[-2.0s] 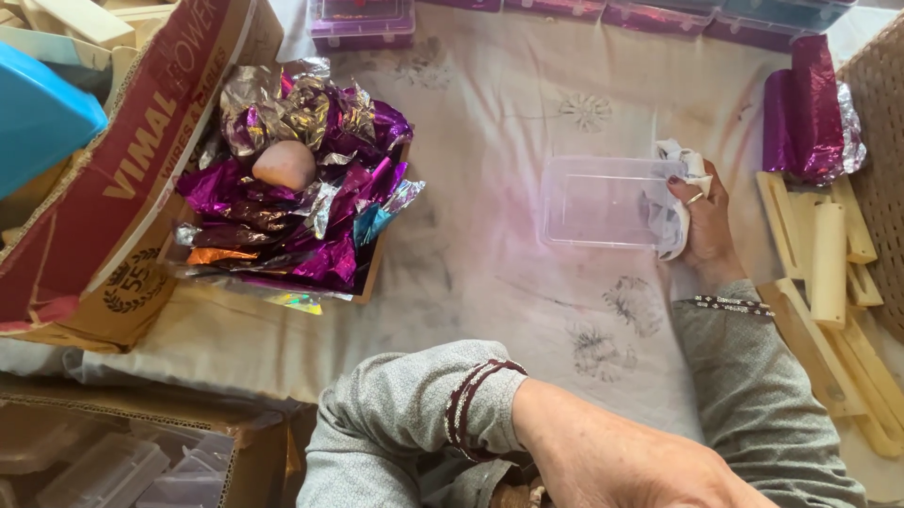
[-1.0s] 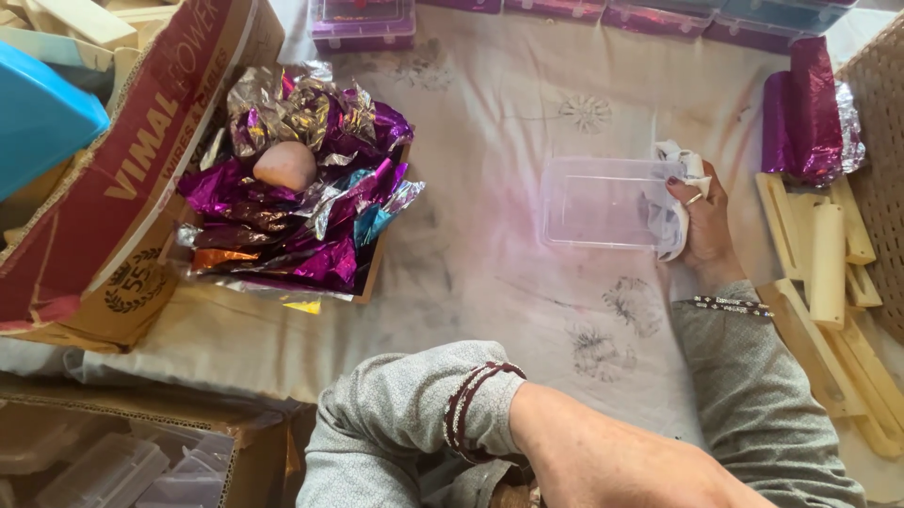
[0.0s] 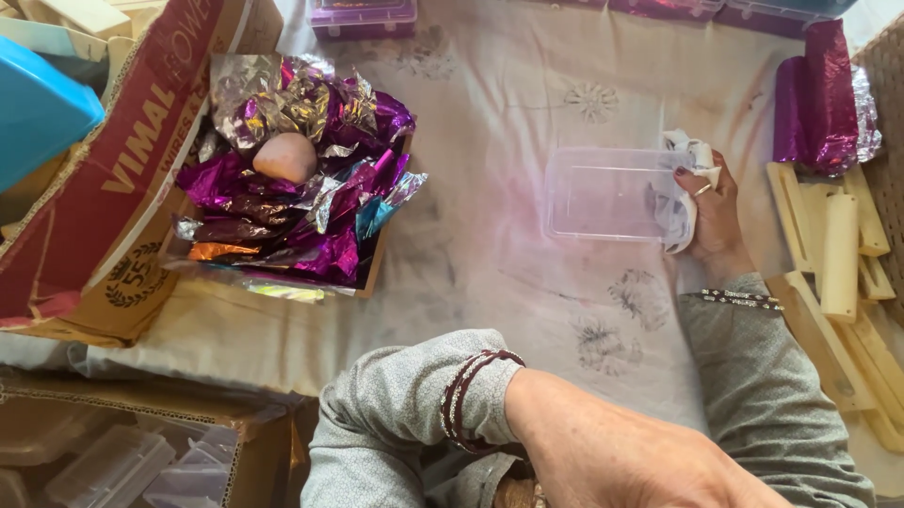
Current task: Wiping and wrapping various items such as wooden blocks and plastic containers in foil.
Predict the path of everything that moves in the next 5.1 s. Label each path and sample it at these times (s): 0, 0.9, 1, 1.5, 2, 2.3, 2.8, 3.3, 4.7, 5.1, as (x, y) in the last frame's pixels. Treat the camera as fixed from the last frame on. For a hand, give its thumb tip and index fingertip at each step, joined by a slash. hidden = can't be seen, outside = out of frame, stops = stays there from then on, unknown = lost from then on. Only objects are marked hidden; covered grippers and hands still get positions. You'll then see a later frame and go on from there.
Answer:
clear plastic container: (616, 195) (610, 196) (608, 195) (610, 173) (627, 190) (624, 186) (602, 143) (601, 137) (645, 176) (630, 193)
white wiping cloth: (682, 188) (681, 163) (675, 188) (693, 170) (583, 167) (683, 145) (659, 190) (657, 202) (733, 164) (561, 196)
left hand: outside (697, 246)/(718, 215) (634, 207)/(620, 154) (576, 167)/(545, 130) (589, 200)/(584, 136) (595, 195)/(584, 138) (565, 154)/(536, 113) (562, 153)/(538, 121) (594, 189)/(574, 148) (597, 219)/(581, 141)
right hand: (681, 171)/(686, 145) (676, 176)/(679, 146) (674, 175)/(679, 146) (683, 163)/(706, 142) (572, 199)/(569, 162) (663, 158)/(677, 129) (687, 154)/(680, 135) (701, 151)/(665, 140) (734, 153)/(746, 137) (538, 240)/(546, 187)

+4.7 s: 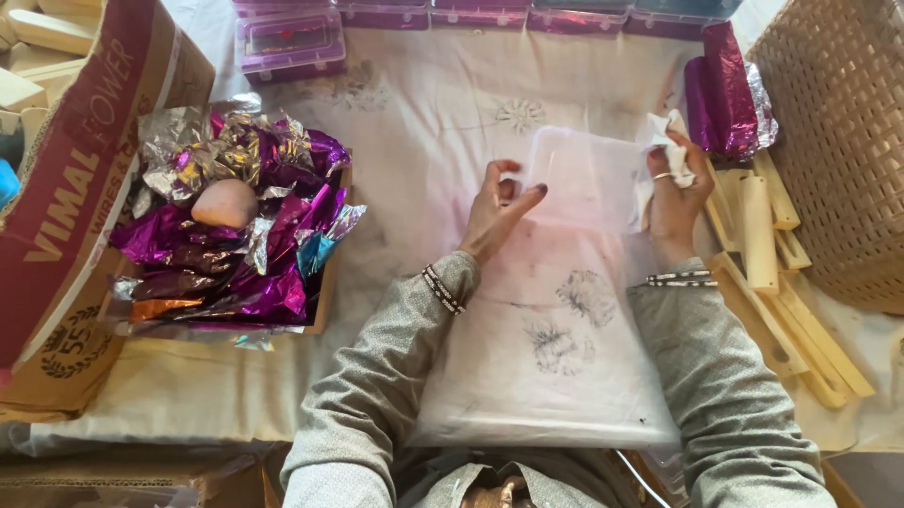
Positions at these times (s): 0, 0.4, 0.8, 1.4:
clear plastic container: (583, 181) (572, 198) (565, 194) (504, 140)
white wiping cloth: (660, 159) (505, 210) (627, 140) (616, 160)
left hand: (539, 198)/(515, 161) (546, 226)/(519, 154) (548, 209)/(525, 158) (468, 158)/(446, 150)
right hand: (658, 150)/(667, 134) (490, 255)/(490, 204) (609, 158)/(618, 130) (597, 167)/(622, 138)

